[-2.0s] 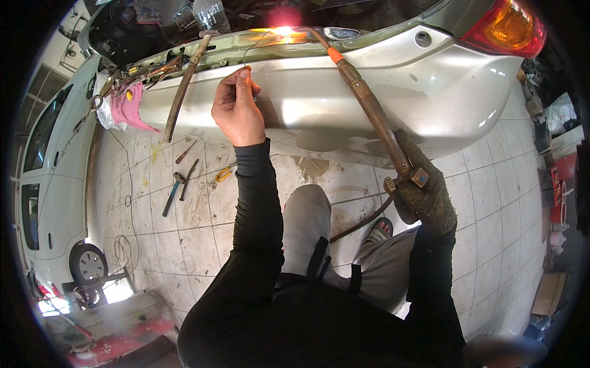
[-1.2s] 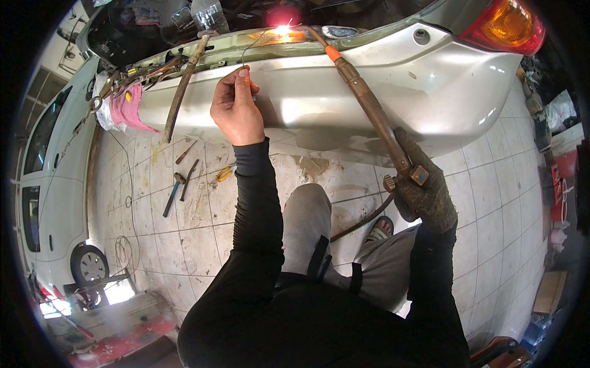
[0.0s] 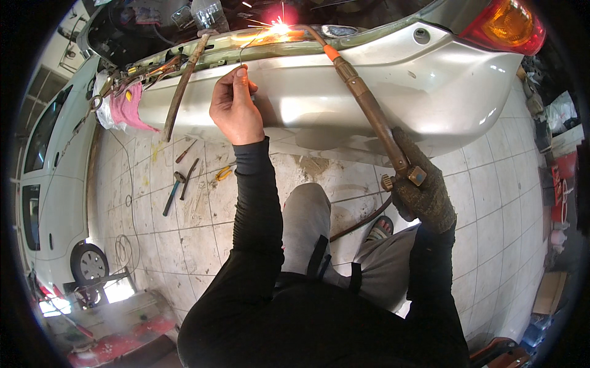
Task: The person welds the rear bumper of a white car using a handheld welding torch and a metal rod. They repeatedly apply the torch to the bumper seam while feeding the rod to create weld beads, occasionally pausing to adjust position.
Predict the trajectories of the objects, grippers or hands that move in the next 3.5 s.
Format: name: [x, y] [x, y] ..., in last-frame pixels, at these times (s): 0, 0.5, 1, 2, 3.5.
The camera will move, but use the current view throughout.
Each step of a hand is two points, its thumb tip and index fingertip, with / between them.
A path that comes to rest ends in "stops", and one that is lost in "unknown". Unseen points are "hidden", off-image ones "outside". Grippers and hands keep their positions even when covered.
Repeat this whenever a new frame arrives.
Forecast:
gas welding torch with orange collar: [369, 107] [420, 99] [417, 100] [417, 98] [403, 94]
right hand: [396, 184]/[398, 137] [410, 185]/[427, 135] [417, 188]/[420, 144] [411, 187]/[427, 142] [400, 182]/[417, 141]

